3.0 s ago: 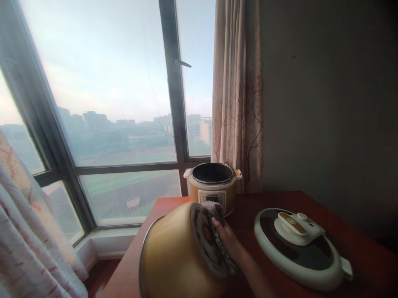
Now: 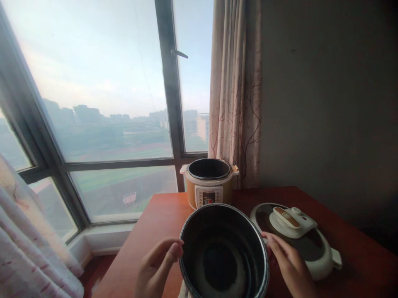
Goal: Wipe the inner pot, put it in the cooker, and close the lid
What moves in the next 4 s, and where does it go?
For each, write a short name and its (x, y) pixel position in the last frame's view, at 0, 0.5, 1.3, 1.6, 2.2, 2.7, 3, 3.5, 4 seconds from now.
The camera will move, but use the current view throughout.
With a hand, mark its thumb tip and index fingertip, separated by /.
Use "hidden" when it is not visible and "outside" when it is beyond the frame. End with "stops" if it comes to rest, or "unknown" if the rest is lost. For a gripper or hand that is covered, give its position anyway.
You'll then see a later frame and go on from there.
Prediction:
gold inner pot with dark lining: (224, 252) (223, 245) (211, 158) (210, 163) (210, 170) (210, 172) (210, 174) (210, 178) (211, 179)
gold and white cooker body: (209, 185) (209, 185) (209, 185) (209, 185) (209, 185) (207, 192) (208, 198) (209, 204) (210, 205)
left hand: (180, 248)/(183, 254) (186, 233)/(181, 250) (188, 150)/(187, 156) (189, 160)/(189, 160) (189, 170)/(190, 170) (189, 170)/(191, 170) (188, 172)/(191, 170) (187, 174)/(189, 172) (187, 174)/(187, 171)
right hand: (268, 236)/(259, 234) (256, 232)/(254, 222) (230, 147)/(230, 144) (229, 157)/(229, 157) (229, 168)/(228, 168) (229, 170)/(228, 169) (231, 173)/(230, 173) (234, 176)/(231, 176) (235, 175)/(231, 176)

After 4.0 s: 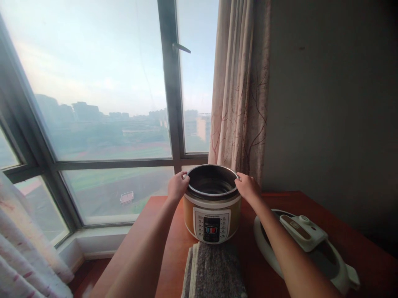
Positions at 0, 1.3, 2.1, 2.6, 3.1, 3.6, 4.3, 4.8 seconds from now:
white and brown cooker lid: (301, 246) (302, 247) (308, 214) (229, 180) (205, 180) (206, 180) (209, 181) (210, 183)
left hand: (187, 177)/(187, 174) (191, 231)/(184, 216) stops
right hand: (238, 180)/(234, 180) (284, 224)/(288, 216) (298, 183)/(303, 186) (220, 155)/(227, 155) (194, 161)/(205, 161) (194, 160)/(205, 161) (199, 161)/(208, 162) (200, 161)/(207, 164)

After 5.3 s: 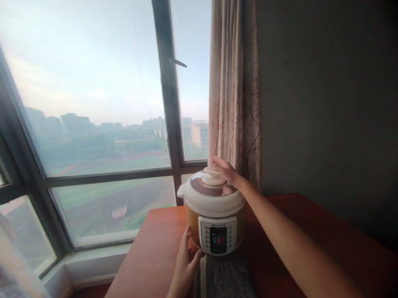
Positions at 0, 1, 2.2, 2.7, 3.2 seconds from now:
gold and white cooker body: (215, 225) (216, 226) (278, 228) (285, 233) (283, 233)
white and brown cooker lid: (213, 190) (215, 189) (274, 189) (281, 192) (282, 192)
left hand: (198, 245)/(188, 227) (181, 190)/(180, 186) (238, 196)/(229, 189) (245, 201)/(238, 192) (207, 252)/(212, 258)
right hand: (211, 161)/(210, 160) (253, 197)/(255, 194) unknown

